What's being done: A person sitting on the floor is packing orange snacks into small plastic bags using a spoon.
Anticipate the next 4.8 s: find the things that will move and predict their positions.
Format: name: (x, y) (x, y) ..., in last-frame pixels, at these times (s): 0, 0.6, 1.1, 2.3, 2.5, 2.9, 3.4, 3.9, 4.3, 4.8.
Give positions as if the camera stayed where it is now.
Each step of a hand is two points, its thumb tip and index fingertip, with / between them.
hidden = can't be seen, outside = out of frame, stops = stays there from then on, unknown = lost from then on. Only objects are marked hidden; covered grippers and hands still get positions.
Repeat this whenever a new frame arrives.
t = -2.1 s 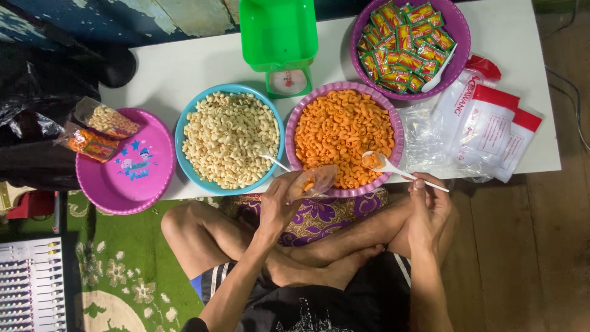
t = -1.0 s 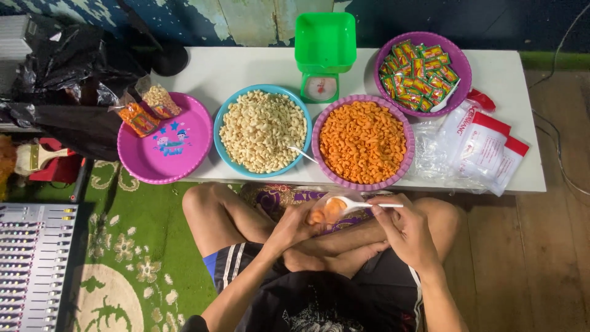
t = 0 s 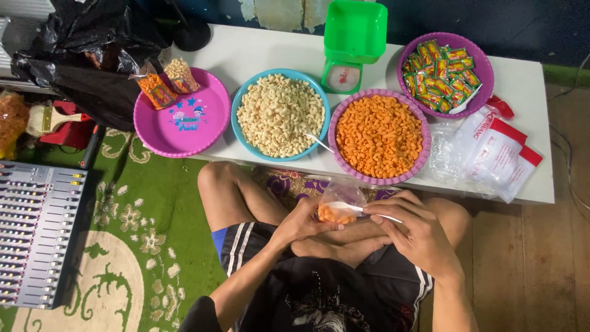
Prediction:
white plastic spoon: (361, 210) (363, 207) (367, 197) (428, 169) (423, 170) (417, 170) (420, 168) (412, 171) (403, 169) (402, 168)
small clear plastic bag of orange snacks: (339, 207) (343, 200) (343, 193) (325, 173) (330, 173) (330, 176) (340, 176) (336, 173) (331, 178) (331, 181)
left hand: (343, 230)/(344, 206) (345, 216)/(351, 196) (347, 211)/(351, 189) (342, 187)/(333, 167) (345, 186)/(336, 165) (346, 189)/(336, 168) (352, 191)/(343, 177) (350, 191)/(338, 180) (345, 192)/(336, 175) (344, 194)/(335, 180)
right hand: (372, 221)/(366, 210) (374, 217)/(367, 208) (379, 206)/(373, 198) (436, 175)/(435, 171) (431, 178)/(430, 172) (424, 178)/(423, 172) (432, 177)/(433, 172) (422, 178)/(420, 174) (411, 175)/(409, 169) (413, 178)/(413, 173)

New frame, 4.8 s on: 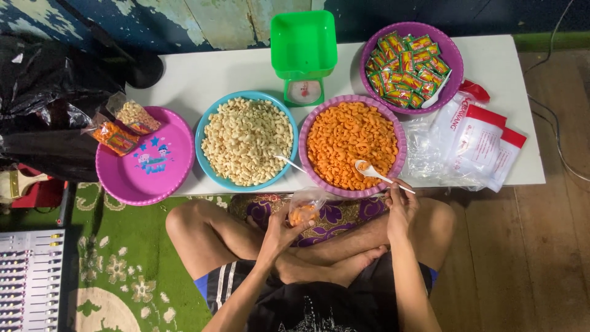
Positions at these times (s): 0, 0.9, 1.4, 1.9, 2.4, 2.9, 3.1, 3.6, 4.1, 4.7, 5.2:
white plastic spoon: (382, 177) (383, 177) (386, 179) (381, 193) (341, 233) (332, 241) (328, 242) (343, 244) (345, 242) (336, 242) (332, 240)
small clear plastic bag of orange snacks: (305, 210) (307, 213) (306, 214) (318, 214) (315, 229) (311, 237) (312, 238) (317, 236) (319, 237) (316, 237) (314, 238)
left hand: (320, 224)/(310, 208) (325, 227)/(312, 215) (326, 229)/(308, 223) (329, 234)/(313, 223) (320, 249)/(316, 227) (317, 257)/(318, 220) (318, 259)/(318, 230) (318, 255)/(319, 228) stops
right hand: (394, 185)/(393, 180) (391, 182)/(389, 175) (399, 189)/(398, 184) (398, 198)/(395, 193) (354, 242)/(345, 233) (346, 252)/(337, 243) (343, 253)/(331, 244) (355, 253)/(345, 247) (358, 257)/(345, 248) (346, 251)/(336, 243) (344, 241)/(333, 241)

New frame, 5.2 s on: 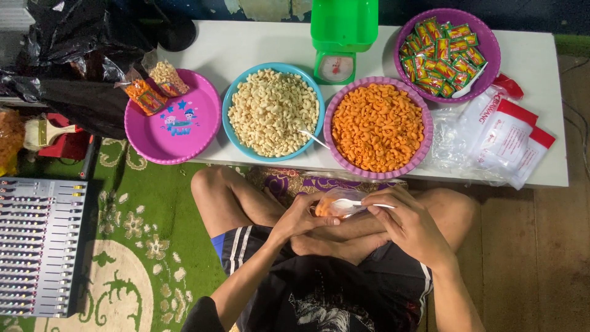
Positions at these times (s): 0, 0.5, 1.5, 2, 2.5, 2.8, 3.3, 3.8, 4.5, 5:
white plastic spoon: (360, 204) (431, 165) (411, 149) (411, 151) (410, 167) (393, 180) (361, 214) (361, 214) (357, 214) (360, 209)
small clear plastic bag of orange snacks: (336, 206) (313, 186) (317, 170) (319, 172) (335, 184) (339, 199) (341, 211) (339, 215) (341, 212) (338, 208)
left hand: (344, 224)/(342, 202) (330, 205)/(321, 184) (329, 180)/(317, 159) (331, 183)/(319, 159) (347, 205)/(340, 180) (346, 223)/(341, 200) (353, 238)/(354, 209) (349, 240)/(351, 214) (349, 235)/(351, 211) (350, 232)/(353, 203)
right hand: (372, 206)/(360, 205) (449, 171)/(444, 166) (418, 156)/(417, 151) (423, 159)/(422, 155) (426, 171)/(423, 167) (414, 182)/(408, 179) (375, 218)/(362, 215) (373, 219)/(363, 217) (368, 219)/(352, 218) (373, 213)/(359, 211)

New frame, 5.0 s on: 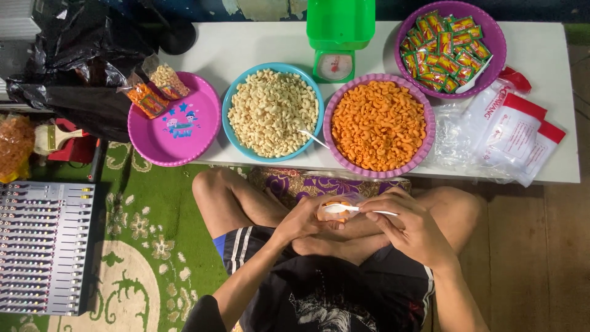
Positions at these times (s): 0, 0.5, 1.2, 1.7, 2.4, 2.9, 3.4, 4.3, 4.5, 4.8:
white plastic spoon: (356, 209) (432, 177) (357, 201) (356, 200) (432, 156) (421, 155) (421, 156) (388, 180) (380, 189) (372, 213)
small clear plastic bag of orange snacks: (336, 208) (331, 196) (341, 198) (338, 198) (315, 178) (330, 172) (333, 170) (340, 197) (340, 201) (337, 209)
left hand: (349, 232)/(351, 203) (338, 209)/(329, 189) (329, 204)/(339, 180) (322, 210)/(337, 183) (328, 190)/(320, 166) (341, 183)/(332, 169) (341, 182)/(336, 160) (343, 224)/(341, 201) (343, 231)/(343, 207) (337, 236)/(338, 212)
right hand: (370, 214)/(356, 212) (454, 184)/(450, 180) (371, 213)/(355, 205) (369, 211)/(356, 202) (438, 163)/(438, 159) (431, 160)/(429, 155) (431, 164)/(430, 159) (407, 181)/(402, 177) (397, 192)/(392, 188) (383, 216)/(372, 211)

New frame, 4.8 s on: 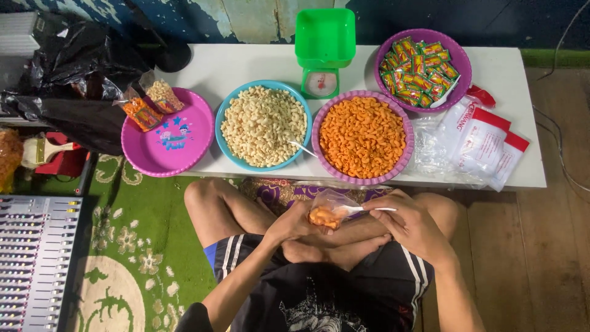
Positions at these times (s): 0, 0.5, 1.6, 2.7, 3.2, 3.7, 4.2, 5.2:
white plastic spoon: (362, 208) (359, 213) (399, 152) (400, 155) (393, 154) (392, 161) (377, 184) (358, 212)
small clear plastic bag of orange snacks: (329, 211) (325, 215) (308, 170) (310, 172) (311, 173) (322, 179) (336, 205) (331, 212)
left hand: (330, 237)/(330, 214) (330, 243)/(330, 219) (311, 179)/(305, 160) (320, 183)/(312, 167) (315, 183)/(310, 162) (329, 200)/(323, 183) (339, 230)/(340, 207) (338, 240)/(338, 214)
right hand: (372, 211)/(362, 207) (371, 218)/(361, 214) (406, 158)/(404, 153) (408, 161)/(407, 156) (403, 159)/(401, 155) (408, 166)/(406, 162) (392, 185)/(387, 180) (367, 213)/(355, 212)

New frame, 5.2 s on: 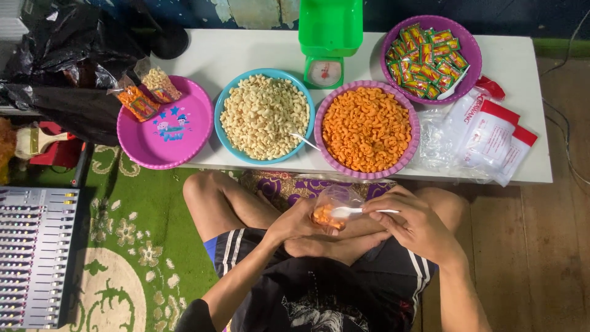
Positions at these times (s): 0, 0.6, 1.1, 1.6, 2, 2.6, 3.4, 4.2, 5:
white plastic spoon: (362, 211) (394, 175) (416, 141) (404, 141) (403, 141) (404, 155) (350, 203) (396, 170) (409, 144)
small clear plastic bag of orange snacks: (334, 209) (322, 190) (291, 143) (306, 139) (317, 156) (340, 178) (336, 202) (328, 187) (321, 155)
left hand: (341, 238)/(341, 211) (335, 205)/(327, 175) (305, 148)/(291, 131) (318, 144)/(308, 128) (330, 165)/(320, 146) (346, 198)/(338, 183) (341, 227)/(345, 202) (335, 204)/(330, 186) (336, 166)/(327, 147)
right hand: (373, 213)/(359, 211) (409, 182)/(405, 179) (427, 150)/(424, 144) (411, 147)/(408, 141) (412, 147)/(410, 142) (421, 160)/(418, 157) (358, 214)/(349, 201) (415, 182)/(413, 174) (416, 149)/(413, 144)

